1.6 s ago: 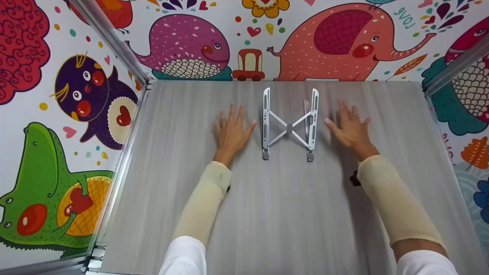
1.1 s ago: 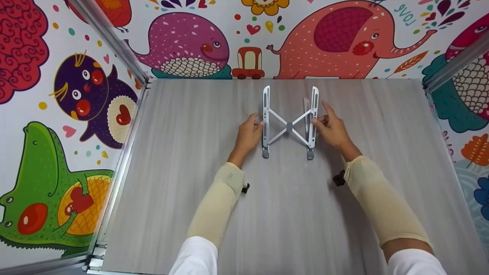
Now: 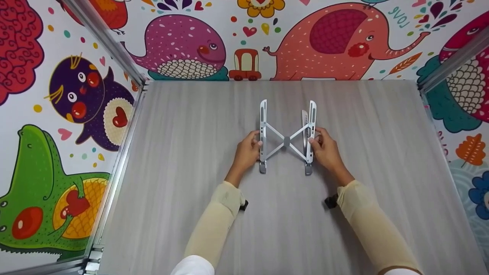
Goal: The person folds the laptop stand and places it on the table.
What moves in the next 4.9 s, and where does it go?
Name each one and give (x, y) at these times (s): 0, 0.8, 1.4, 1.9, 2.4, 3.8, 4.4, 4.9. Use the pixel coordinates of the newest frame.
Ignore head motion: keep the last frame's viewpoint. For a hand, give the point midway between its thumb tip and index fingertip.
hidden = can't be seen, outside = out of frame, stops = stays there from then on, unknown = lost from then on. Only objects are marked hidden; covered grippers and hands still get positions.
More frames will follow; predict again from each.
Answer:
silver folding laptop stand: (287, 141) (287, 142) (289, 140) (291, 136) (293, 133) (285, 131) stops
left hand: (261, 140) (262, 140) (266, 140) (271, 139) (278, 138) (285, 150) (284, 154) (284, 157)
right hand: (310, 137) (310, 140) (309, 139) (307, 139) (302, 137) (292, 112) (283, 104) (290, 105)

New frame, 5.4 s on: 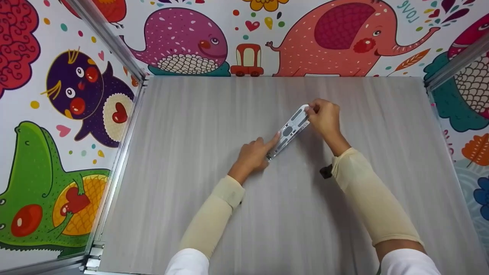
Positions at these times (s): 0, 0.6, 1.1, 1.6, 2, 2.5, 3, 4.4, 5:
left hand: (274, 151) (266, 143) (259, 143) (257, 148) (257, 148) (256, 137) (255, 128) (268, 126) (281, 128)
right hand: (307, 111) (312, 118) (312, 118) (304, 133) (304, 134) (305, 137) (305, 143) (310, 149) (307, 152)

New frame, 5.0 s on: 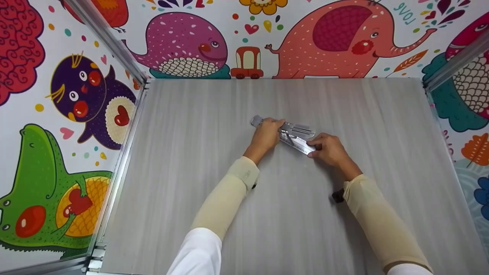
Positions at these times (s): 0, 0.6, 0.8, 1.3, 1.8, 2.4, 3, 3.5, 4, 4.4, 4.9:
left hand: (280, 129) (284, 131) (286, 131) (293, 133) (292, 133) (290, 133) (282, 138) (282, 148) (283, 139) (282, 130) (284, 131)
right hand: (307, 152) (304, 161) (301, 165) (296, 170) (290, 170) (291, 171) (297, 146) (296, 145) (294, 137) (294, 132) (291, 132)

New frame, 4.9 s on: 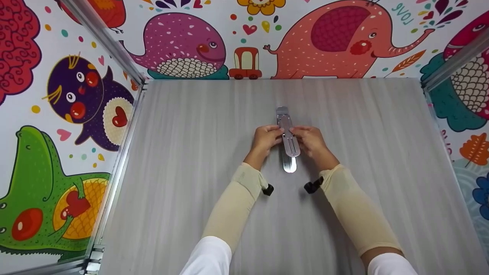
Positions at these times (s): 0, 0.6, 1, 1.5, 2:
silver folding laptop stand: (288, 137) (287, 140) (286, 141) (287, 137) (288, 125)
left hand: (283, 132) (283, 141) (289, 156) (290, 157) (290, 146)
right hand: (290, 132) (290, 142) (289, 153) (290, 158) (289, 147)

